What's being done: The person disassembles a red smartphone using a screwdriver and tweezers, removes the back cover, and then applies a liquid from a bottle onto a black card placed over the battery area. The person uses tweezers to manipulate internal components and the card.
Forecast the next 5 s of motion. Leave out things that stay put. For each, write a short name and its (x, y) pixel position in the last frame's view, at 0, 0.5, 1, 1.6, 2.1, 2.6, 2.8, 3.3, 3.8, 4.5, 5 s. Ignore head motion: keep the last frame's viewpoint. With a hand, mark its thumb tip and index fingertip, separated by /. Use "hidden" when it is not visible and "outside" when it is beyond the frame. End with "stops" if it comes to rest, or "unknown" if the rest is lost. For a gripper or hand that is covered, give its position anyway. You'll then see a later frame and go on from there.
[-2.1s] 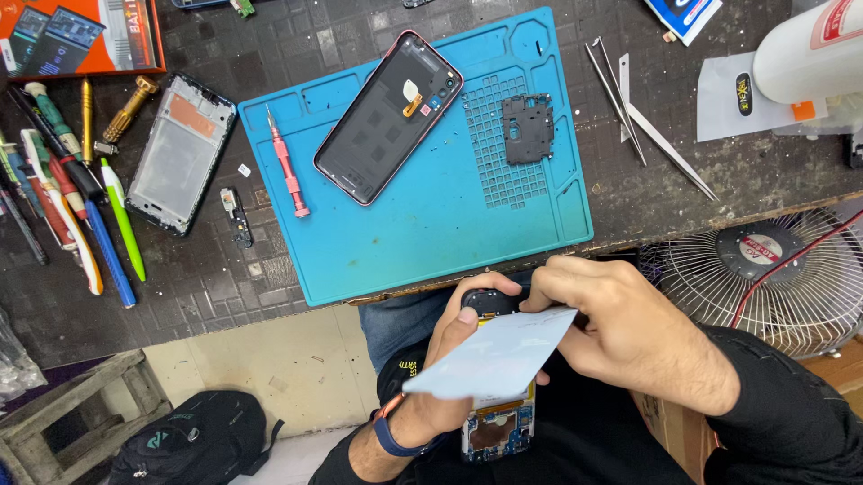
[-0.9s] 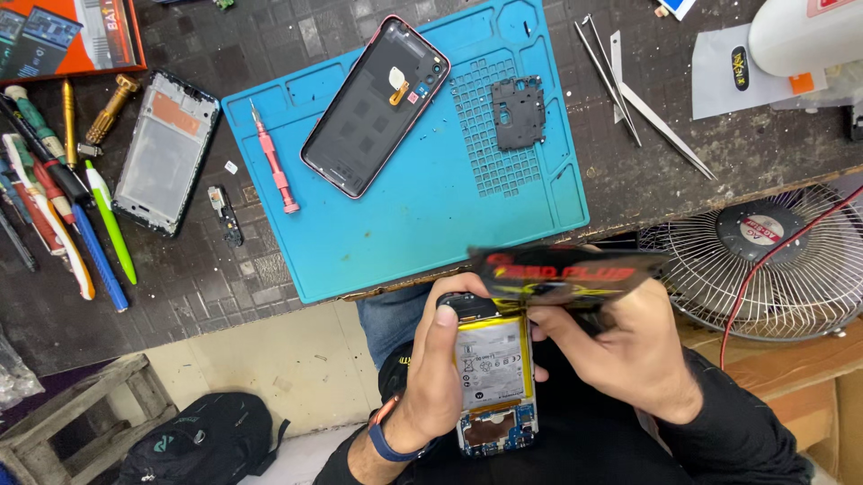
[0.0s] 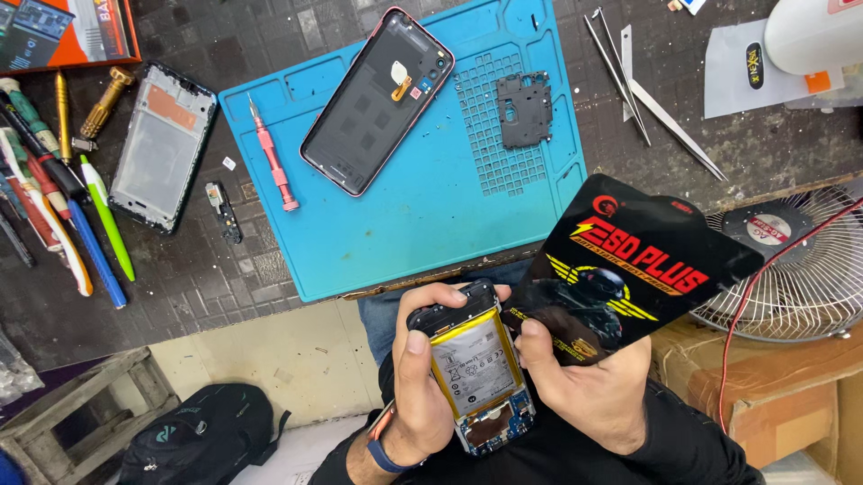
opened smartphone with exposed battery: (473, 369) (473, 370) (474, 369) (476, 377) (491, 373) (487, 377) (482, 378) (482, 377) (477, 357) (488, 326) (489, 299)
black printed card: (623, 273) (556, 298) (525, 306) (513, 341) (568, 288) (536, 331) (522, 341) (519, 324) (499, 233) (500, 161) (486, 118)
white plastic bottle with red label: (817, 30) (817, 30) (817, 30) (817, 30) (817, 30) (817, 30) (817, 30) (817, 30) outside (801, 197) (782, 216)
left hand: (415, 328)/(460, 299) (402, 318)/(465, 304) (408, 309)/(471, 300) (410, 320)/(473, 306) (426, 313)/(503, 293) (429, 316)/(501, 290) (426, 312)/(495, 295) (422, 316)/(493, 298) (406, 276)/(504, 282) (403, 235)/(513, 237) (395, 213)/(511, 210)
right hand: (523, 323)/(519, 304) (512, 328)/(513, 307) (512, 334)/(515, 335) (510, 346)/(514, 310) (550, 340)/(542, 311) (538, 338)/(542, 316) (539, 361)/(529, 322) (533, 348)/(520, 307) outside (716, 167)/(711, 183) (694, 130)/(677, 207)

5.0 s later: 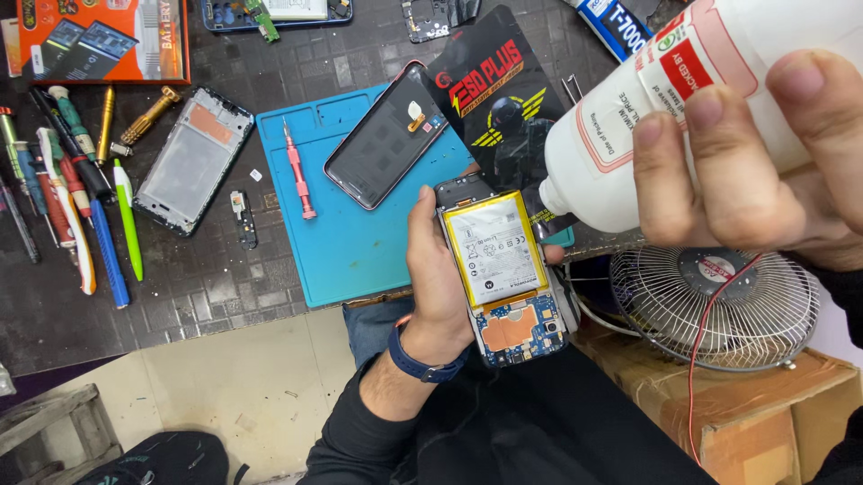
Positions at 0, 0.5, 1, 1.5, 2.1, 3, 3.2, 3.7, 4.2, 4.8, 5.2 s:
opened smartphone with exposed battery: (500, 267) (497, 259) (489, 251) (484, 249) (484, 245) (488, 242) (488, 243) (499, 269) (494, 363) stops
black printed card: (503, 115) (505, 102) (498, 99) (493, 96) (498, 93) (505, 96) (506, 96) (529, 133) (534, 273) (547, 275) (528, 293)
white plastic bottle with red label: (715, 101) (703, 82) (715, 55) (716, 41) (721, 38) (744, 58) (804, 45) (801, 15) (725, 48) stops
left hand: (424, 190)/(519, 190) (420, 180)/(517, 180) (410, 174)/(504, 171) (405, 175)/(506, 178) (405, 171)/(507, 177) (410, 172)/(505, 171) (411, 172)/(508, 175) (426, 196)/(511, 191) (442, 285)/(496, 284) (443, 289)/(498, 293) (437, 291)/(488, 292)
right hand: (656, 99)/(652, 134) (673, 81)/(615, 148) (647, 90)/(644, 131) (620, 104)/(643, 142) (651, 103)/(655, 142) (716, 38)/(759, 32) (722, 88)/(748, 44) (761, 48)/(855, 1) (543, 317)/(587, 328) (542, 306)/(541, 307) (528, 326)/(535, 332)

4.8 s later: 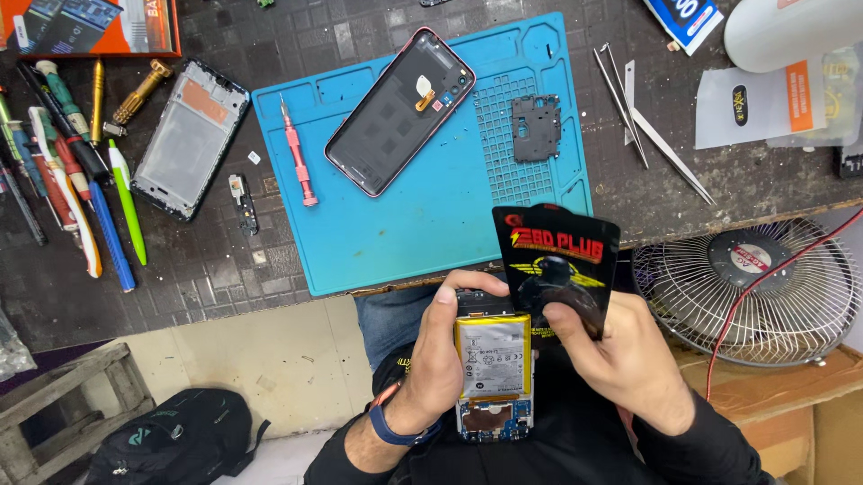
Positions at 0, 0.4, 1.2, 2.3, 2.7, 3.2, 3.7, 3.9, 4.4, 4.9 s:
opened smartphone with exposed battery: (494, 365) (489, 363) (483, 356) (481, 354) (483, 357) (477, 356) (473, 351) (474, 349) (480, 358) (489, 358)
black printed card: (554, 273) (533, 290) (540, 303) (545, 317) (534, 304) (536, 354) (538, 333) (529, 323) (519, 313) (536, 265)
left hand: (441, 287)/(500, 291) (435, 287)/(490, 289) (426, 288)/(477, 288) (423, 292)/(474, 290) (422, 292)/(472, 289) (412, 296)/(460, 287) (410, 291)/(458, 282) (414, 289)/(463, 283) (420, 291)/(472, 291) (453, 311)/(466, 298)
right hand: (546, 308)/(546, 307) (531, 326)/(539, 330) (528, 344)/(528, 347) (526, 352)/(519, 347) (521, 326)/(520, 339) (522, 358)/(537, 373) (517, 359)/(522, 371) (511, 339)/(523, 358) (519, 331)/(518, 328) (534, 317)/(529, 298)

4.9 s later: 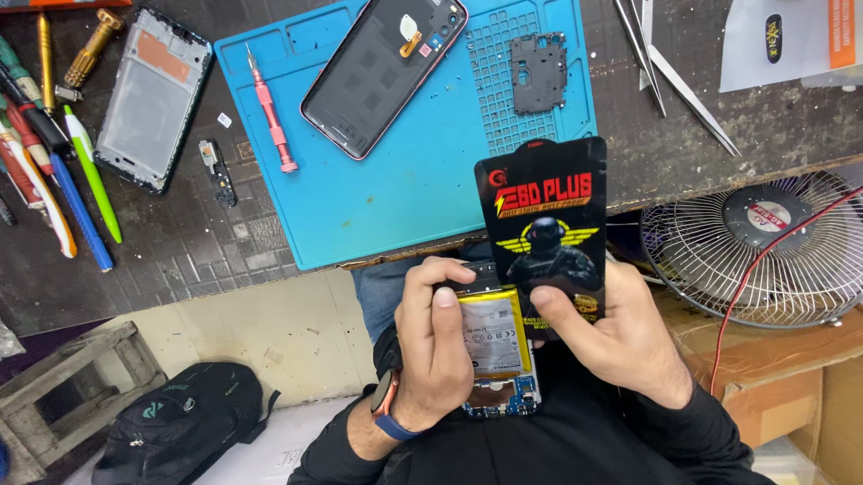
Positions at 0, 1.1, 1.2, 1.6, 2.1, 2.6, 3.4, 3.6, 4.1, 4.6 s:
opened smartphone with exposed battery: (491, 341) (472, 334) (474, 335) (473, 329) (485, 340) (481, 337) (453, 197) (451, 184) (438, 188) (417, 195)
black printed card: (545, 236) (572, 312) (571, 314) (555, 304) (537, 277) (595, 322) (556, 342) (574, 311) (555, 315) (808, 39)
left hand: (451, 290)/(466, 275) (475, 296)/(437, 283) (476, 295)/(438, 282) (471, 288)/(436, 280) (486, 298)/(451, 288) (505, 326)/(446, 248) (491, 243)/(433, 140) (485, 228)/(432, 132) (467, 222)/(427, 137) (401, 216)/(385, 136)
right hand: (541, 294)/(536, 273) (526, 348)/(516, 327) (528, 347)/(516, 315) (522, 335)/(510, 307) (519, 300)/(519, 301) (537, 338)/(537, 306) (491, 248)/(510, 230) (485, 232)/(500, 213) (473, 248)/(491, 226) (742, 130)/(769, 126)

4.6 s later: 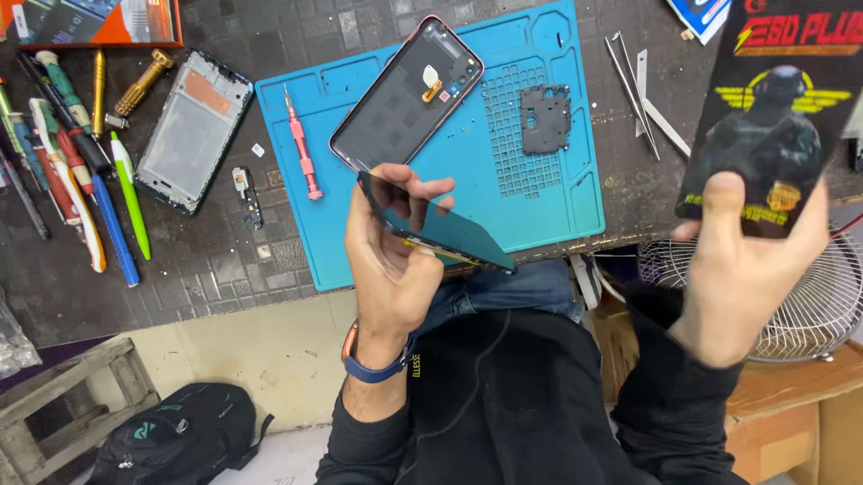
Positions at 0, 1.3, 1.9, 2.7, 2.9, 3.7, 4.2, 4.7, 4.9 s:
opened smartphone with exposed battery: (434, 226) (475, 211) (485, 209) (480, 208) (479, 210) (479, 205) stops
black printed card: (771, 115) (688, 69) stops
flat silver tweezers: (680, 143) (811, 171) (506, 240) (539, 284) (545, 279) (486, 309) (549, 271) (484, 304) (480, 305)
left hand: (419, 245)/(409, 173) (443, 210)/(423, 159) (455, 206)/(432, 162) (454, 207)/(428, 168) (453, 210)/(426, 170) (453, 207)/(419, 171) (451, 205)/(419, 169) (456, 202)/(416, 180) (457, 202)/(414, 179)
right hand: (722, 180)/(745, 177) (849, 225)/(833, 205) (524, 274)/(544, 260) (487, 256)/(505, 244) (480, 236)/(487, 223) (464, 244)/(456, 238) (488, 224)/(499, 222) (473, 232)/(470, 232) (470, 237)/(465, 239)

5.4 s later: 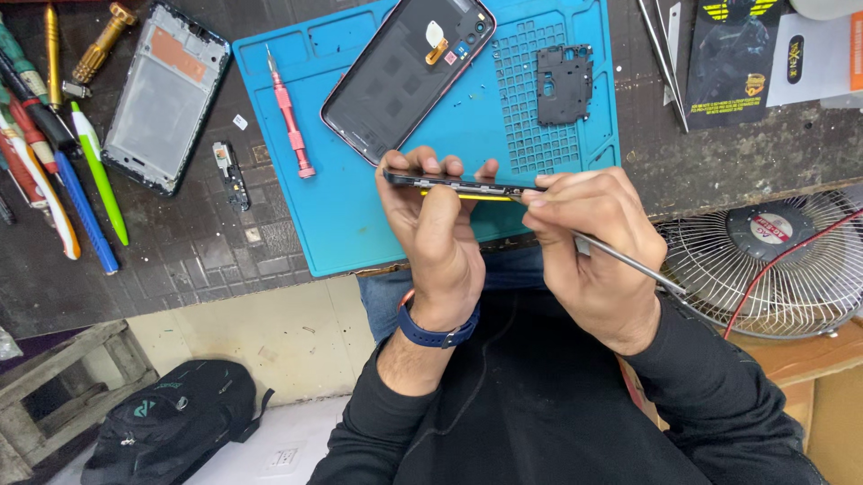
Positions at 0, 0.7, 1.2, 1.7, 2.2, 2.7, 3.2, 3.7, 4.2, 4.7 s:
opened smartphone with exposed battery: (485, 189) (489, 184) (484, 192) (478, 191) (480, 189) (481, 186) (474, 191) (474, 203) stops
flat silver tweezers: (604, 247) (524, 293) (641, 265) (557, 256) (554, 239) (514, 287) (603, 273) (570, 272) (536, 278) (502, 249)
left hand: (453, 189)/(412, 160) (456, 186)/(414, 164) (454, 192)/(410, 164) (453, 193)/(408, 162) (452, 193)/(410, 164) (453, 188)/(408, 167) (471, 196)/(402, 161) (499, 206)/(412, 173) (492, 224)/(417, 180) (495, 201)/(413, 181)
right hand: (523, 210)/(543, 211) (506, 215)/(495, 212) (536, 223)/(560, 215) (481, 231)/(495, 193) (492, 223)/(524, 213) (469, 217)/(498, 228) (507, 238)/(550, 231) (475, 232)/(511, 234) (470, 242)/(500, 244) (468, 238)/(481, 215)

